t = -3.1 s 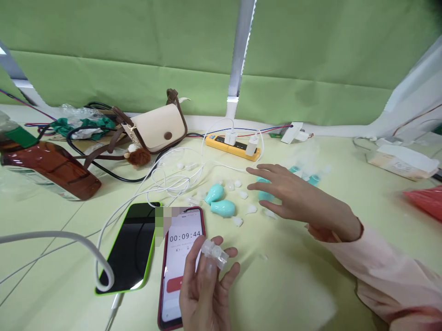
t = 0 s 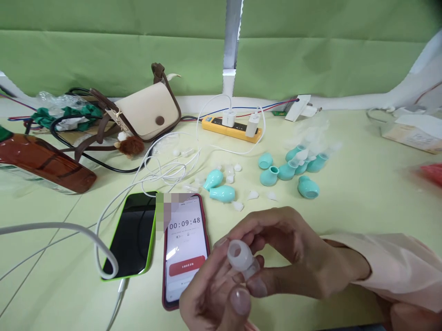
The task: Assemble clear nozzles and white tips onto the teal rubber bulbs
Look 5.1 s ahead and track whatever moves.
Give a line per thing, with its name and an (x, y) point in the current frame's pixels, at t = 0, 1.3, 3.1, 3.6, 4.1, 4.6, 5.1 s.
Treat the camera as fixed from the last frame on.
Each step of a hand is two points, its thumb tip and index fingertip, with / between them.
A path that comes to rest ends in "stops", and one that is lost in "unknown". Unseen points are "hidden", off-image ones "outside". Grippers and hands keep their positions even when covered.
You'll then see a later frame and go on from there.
teal rubber bulb: (222, 194) (222, 194) (276, 246) (258, 270) (256, 273) (250, 262) (252, 266)
clear plastic nozzle: (243, 259) (217, 255) (235, 272) (220, 275) (221, 274) (218, 267) (228, 269)
left hand: (244, 278)/(220, 242) (210, 265)/(207, 252) (239, 268)/(239, 277) (204, 262)/(218, 297) (201, 261)/(212, 295) (198, 262)/(214, 283) (206, 258)/(216, 297)
right hand: (248, 301)/(226, 254) (260, 186)/(252, 181) (266, 270)/(257, 256) (249, 285)/(233, 269) (241, 293)/(233, 270) (233, 290)/(229, 257) (259, 274)/(236, 263)

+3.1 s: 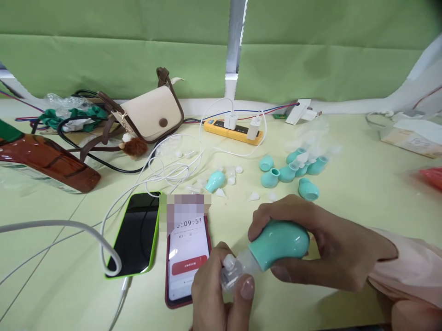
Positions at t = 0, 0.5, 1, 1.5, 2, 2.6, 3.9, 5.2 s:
teal rubber bulb: (278, 244) (261, 267) (259, 271) (253, 261) (255, 265) (260, 267) hidden (238, 287)
clear plastic nozzle: (238, 269) (224, 272) (224, 271) (221, 264) (231, 267) (233, 267) hidden (257, 259)
white cone tip: (254, 196) (254, 196) (254, 196) (254, 196) (254, 196) (254, 196) hidden (271, 246)
left hand: (242, 264)/(241, 274) (209, 259)/(222, 294) (206, 258)/(215, 292) (203, 260)/(217, 281) (209, 256)/(219, 294) (213, 254)/(225, 289) unknown
right hand: (268, 267)/(260, 253) (251, 282)/(237, 266) (244, 289)/(236, 267) (236, 286)/(233, 255) (262, 271)/(239, 261) (246, 294)/(238, 274) (264, 194)/(264, 207) (288, 257)/(274, 254)

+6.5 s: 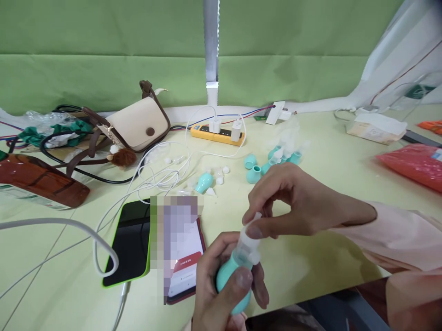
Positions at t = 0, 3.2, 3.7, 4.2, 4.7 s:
teal rubber bulb: (233, 284) (299, 162) stops
clear plastic nozzle: (245, 252) (312, 153) stops
clear plastic nozzle: (219, 176) (219, 176) (223, 195) (230, 231) (210, 238)
white cone tip: (253, 230) (318, 148) stops
left hand: (247, 259)/(253, 246) (228, 264)/(245, 255) (234, 263)/(248, 251) (228, 256)/(215, 232) (203, 237)/(204, 239)
right hand: (250, 241)/(252, 240) (257, 200)/(260, 201) (218, 181)/(217, 173) (230, 241)/(213, 222) (240, 187)/(234, 187)

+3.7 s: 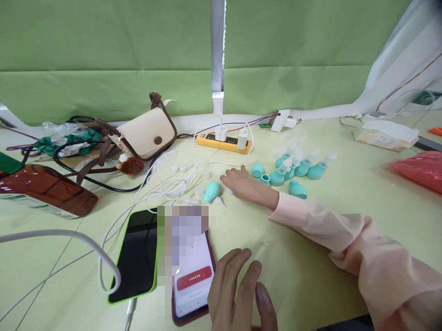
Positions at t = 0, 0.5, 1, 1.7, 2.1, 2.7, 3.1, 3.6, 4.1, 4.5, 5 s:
clear plastic nozzle: (233, 205) (244, 245) (222, 252) (230, 244) (242, 245) (241, 244) (241, 245) (245, 252) (239, 251) (217, 250) (227, 258)
left hand: (248, 281)/(263, 268) (243, 273)/(228, 246) (216, 252)/(216, 253) (223, 242)/(220, 232) (237, 245)/(218, 228) (235, 243)/(222, 226) (240, 255)/(249, 247) (246, 265)/(253, 253) (222, 254)/(237, 244) (223, 262)/(223, 257) (226, 261)/(210, 231)
right hand: (225, 189)/(224, 181) (245, 257)/(227, 235) (248, 196)/(243, 196) (250, 215)/(253, 220) (258, 256)/(254, 249) (256, 259)/(251, 252) (261, 276)/(259, 261) (264, 288)/(261, 267) (259, 277)/(263, 270) (268, 194)/(267, 197) (226, 185)/(226, 178)

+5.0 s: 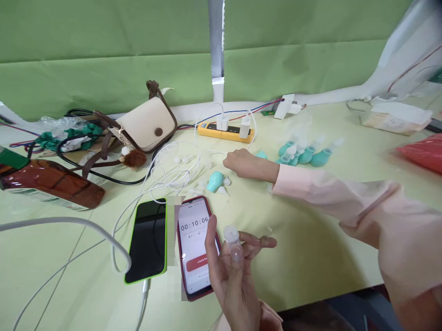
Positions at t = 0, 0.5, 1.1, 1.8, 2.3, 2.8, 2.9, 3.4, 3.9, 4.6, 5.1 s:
teal rubber bulb: (215, 181) (215, 181) (216, 182) (270, 242) (268, 247) (270, 246) (269, 238) (267, 252) (261, 248) (265, 247) (267, 249)
clear plastic nozzle: (233, 242) (235, 245) (235, 243) (223, 261) (229, 264) (234, 267) (236, 261) (234, 261) (234, 259) (237, 259) (241, 255)
left hand: (232, 245)/(215, 218) (238, 247)/(233, 231) (233, 245)/(227, 229) (230, 267)/(212, 253) unknown
right hand: (229, 175)/(228, 168) (235, 176)/(234, 169) (222, 182)/(217, 179) (283, 250)/(257, 229) (259, 262)/(248, 250) (257, 268)/(251, 245) (257, 256)/(256, 246) (265, 280)/(254, 256) (258, 275)/(248, 253) (254, 278)/(252, 244) (258, 261)/(236, 227)

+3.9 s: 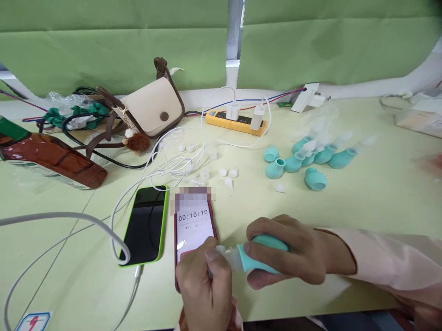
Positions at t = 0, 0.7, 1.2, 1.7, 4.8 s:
teal rubber bulb: (264, 255) (268, 253) (269, 255) (268, 258) (230, 285)
clear plastic nozzle: (230, 258) (234, 260) (239, 256) (237, 260) (260, 270)
white cone tip: (233, 173) (233, 173) (233, 173) (233, 173) (279, 259)
left hand: (210, 246)/(222, 280) (216, 251)/(229, 276) (220, 245)/(231, 279) (225, 248)/(233, 274) (264, 273)/(254, 251)
right hand: (257, 283)/(247, 255) (251, 286)/(252, 246) (258, 264)/(237, 225) (256, 290)/(241, 238) (285, 271)/(295, 286)

